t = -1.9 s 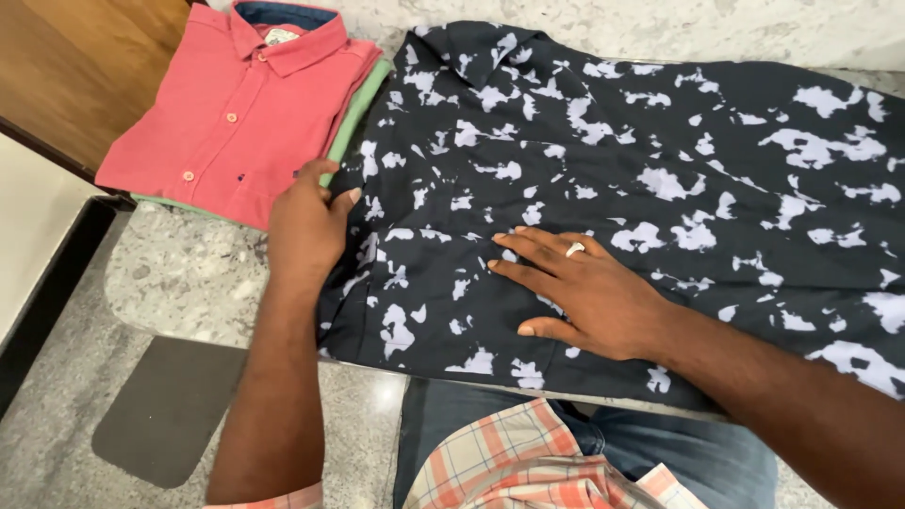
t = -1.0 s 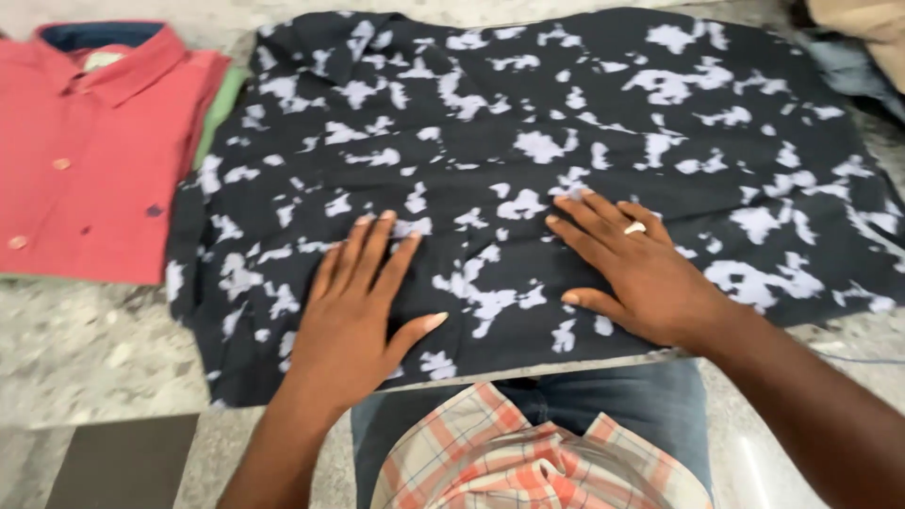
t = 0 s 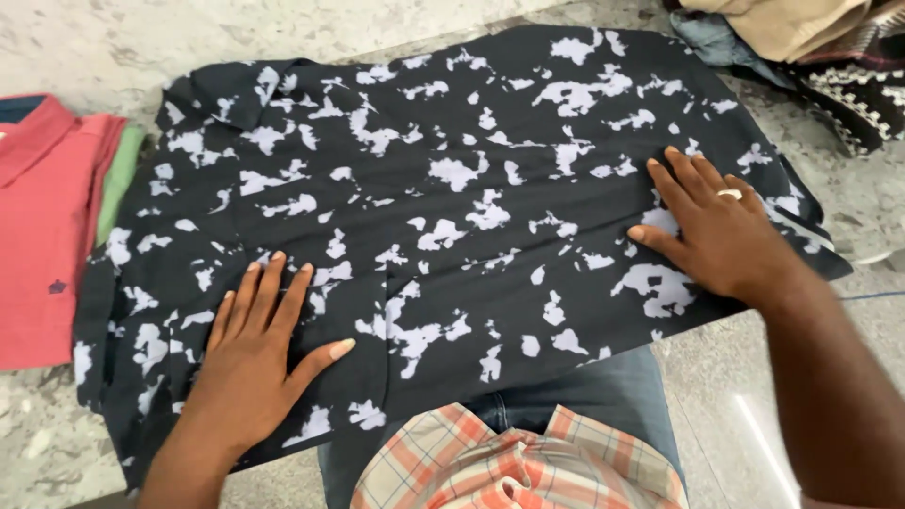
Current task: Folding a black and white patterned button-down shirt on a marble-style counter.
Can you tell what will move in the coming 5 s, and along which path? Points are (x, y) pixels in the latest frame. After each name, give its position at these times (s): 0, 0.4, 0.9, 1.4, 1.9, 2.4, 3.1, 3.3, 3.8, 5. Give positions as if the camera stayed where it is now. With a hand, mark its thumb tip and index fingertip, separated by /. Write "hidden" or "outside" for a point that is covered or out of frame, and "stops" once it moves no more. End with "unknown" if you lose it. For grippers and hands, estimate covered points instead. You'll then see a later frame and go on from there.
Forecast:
black and white patterned button-down shirt: (450, 219) (440, 220) (435, 206) (430, 208) (430, 208) (433, 213) (440, 208) (440, 209) (434, 219) (434, 219)
left hand: (336, 342)/(300, 266) (303, 125)/(293, 92) (357, 113)/(329, 64) (355, 117)/(326, 65) (354, 114)/(323, 64) (354, 118)/(324, 68) (338, 120)/(304, 75) (332, 111)/(300, 63) (366, 126)/(366, 96) (374, 235)/(382, 201)
right hand: (638, 229)/(660, 160) (611, 31)/outside (613, 8)/outside (600, 8)/outside (586, 36)/(584, 32) (575, 36)/(581, 22) (567, 41)/outside (565, 37)/outside (523, 16)/(532, 4) (558, 162)/(556, 120)

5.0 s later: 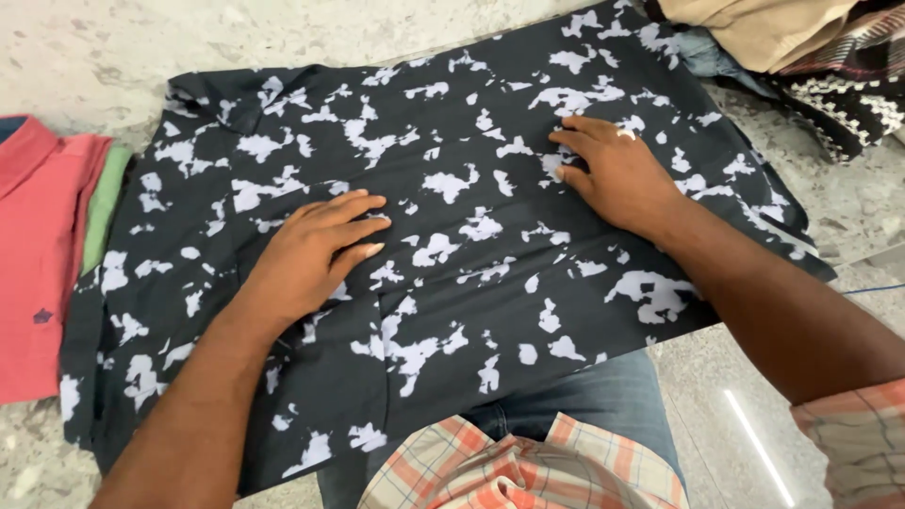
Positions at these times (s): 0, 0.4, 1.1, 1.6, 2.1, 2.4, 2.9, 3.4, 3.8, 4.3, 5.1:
black and white patterned button-down shirt: (441, 230) (441, 230) (441, 230) (441, 230) (441, 230) (441, 230) (441, 230) (428, 244) (408, 251) (406, 256) (374, 286)
left hand: (377, 253)/(384, 218) (380, 261)/(363, 190) (374, 264)/(357, 192) (374, 271)/(351, 197) (349, 259)/(310, 191) (273, 222)/(253, 185) (268, 225)/(214, 186) (185, 202)/(163, 200) (194, 230)/(174, 226) (122, 209)/(133, 210) (78, 203)/(86, 215)
right hand: (558, 175)/(554, 133) (597, 168)/(617, 105) (639, 137)/(685, 84) (465, 212)/(463, 143) (548, 146)/(565, 87) (522, 150)/(533, 98) (480, 145)/(483, 95) (411, 134)/(410, 61) (221, 189)/(200, 154) (211, 154)/(201, 111) (155, 263)/(96, 212)

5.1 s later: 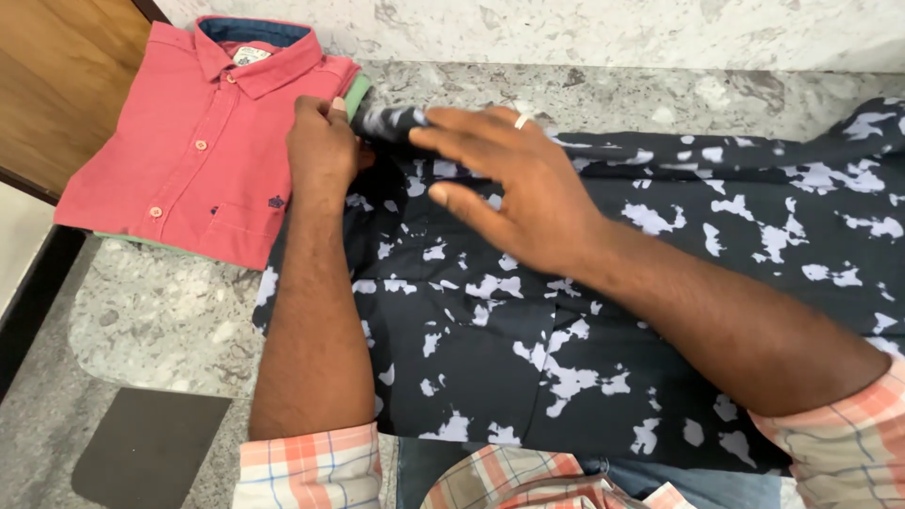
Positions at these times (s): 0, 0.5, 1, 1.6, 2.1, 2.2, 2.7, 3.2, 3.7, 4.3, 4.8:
black and white patterned button-down shirt: (587, 290) (586, 302) (585, 303) (581, 304) (584, 300) (582, 304) (581, 296) (601, 300) (604, 306) (616, 285) (615, 289)
left hand: (339, 100)/(336, 112) (361, 118)/(334, 114) (371, 143)/(355, 103) (370, 143)/(354, 107) (370, 147)/(356, 115) (363, 147)/(353, 115) (339, 121)/(336, 101) (402, 180)/(399, 157) (487, 160)/(490, 127) (647, 156)/(649, 144) (698, 177)/(692, 156)
right hand: (440, 194)/(419, 131) (423, 352)/(390, 309) (426, 274)/(412, 246) (393, 234)/(397, 229) (375, 292)/(370, 289) (400, 253)/(399, 246) (456, 230)/(458, 158) (517, 220)/(524, 146) outside outside outside

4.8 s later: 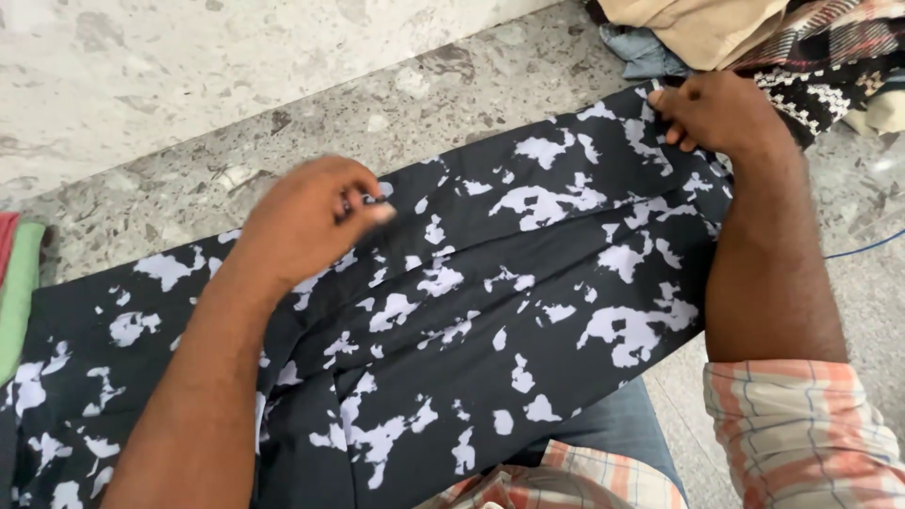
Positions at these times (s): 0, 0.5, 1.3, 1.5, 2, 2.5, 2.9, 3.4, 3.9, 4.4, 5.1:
black and white patterned button-down shirt: (417, 314) (417, 310) (410, 324) (407, 328) (403, 326) (386, 296) (368, 250) (362, 253) (372, 264) (374, 265) (368, 270)
left hand: (382, 212)/(368, 193) (383, 308)/(386, 265) (289, 260)/(286, 244) (231, 253)/(223, 243) (210, 263)/(198, 260) (199, 227)/(189, 225) (191, 186)/(176, 162) (290, 265)/(286, 235) (301, 295)/(329, 267) (304, 301)/(338, 278) (353, 231)/(355, 207)
right hand: (653, 93)/(667, 115) (650, 83)/(672, 86) (642, 96)/(673, 112) (636, 79)/(662, 92) (635, 95)/(665, 77) (497, 141)/(496, 80) (493, 69)/(492, 16) (598, 130)/(580, 109) (647, 84)/(637, 77) (673, 111)/(646, 109) (556, 100)/(535, 93)

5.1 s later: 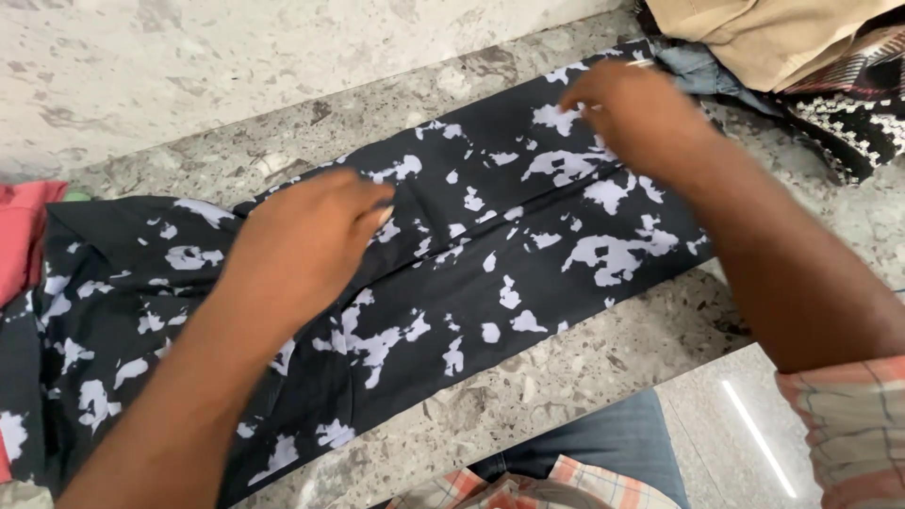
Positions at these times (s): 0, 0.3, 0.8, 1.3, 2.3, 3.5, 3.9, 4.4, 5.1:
black and white patterned button-down shirt: (396, 266) (399, 267) (400, 265) (405, 265) (431, 258) (425, 259) (403, 267) (381, 264) (394, 264)
left hand: (387, 225)/(390, 203) (459, 206)/(460, 162) (467, 212)/(400, 142) (470, 210)/(391, 140) (147, 220)/(139, 245) (152, 218)/(128, 228) (152, 223)/(133, 230) (150, 218)/(134, 227) (153, 221)/(135, 237)
right hand: (585, 114)/(565, 106) (491, 169)/(459, 145) (500, 157)/(502, 91) (591, 89)/(627, 35) (504, 189)/(497, 124) (304, 173)/(327, 163) (231, 332)/(266, 298) (179, 467)/(152, 442) (316, 352)/(265, 357)

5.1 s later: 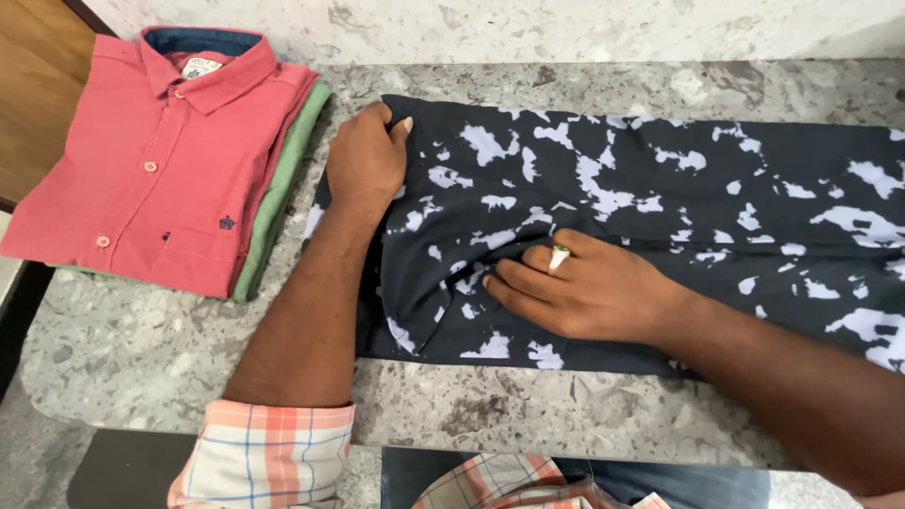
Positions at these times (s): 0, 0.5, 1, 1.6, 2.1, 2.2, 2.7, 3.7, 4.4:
black and white patterned button-down shirt: (629, 243) (634, 245) (629, 239) (646, 237) (630, 228) (627, 226) (591, 223) (615, 215) (652, 210)
left hand: (407, 123)/(387, 132) (410, 125)/(388, 128) (497, 175)/(499, 126) (519, 181)/(470, 95) (494, 180)/(449, 98) (494, 180)/(449, 99) (494, 177)/(447, 97) (780, 217)/(786, 124) (772, 220)/(780, 125)
right hand: (538, 296)/(495, 281) (553, 337)/(551, 331) (644, 169)/(633, 120) (766, 157)/(813, 95) (803, 159)/(853, 95) (857, 153)/outside outside outside (894, 141)/outside

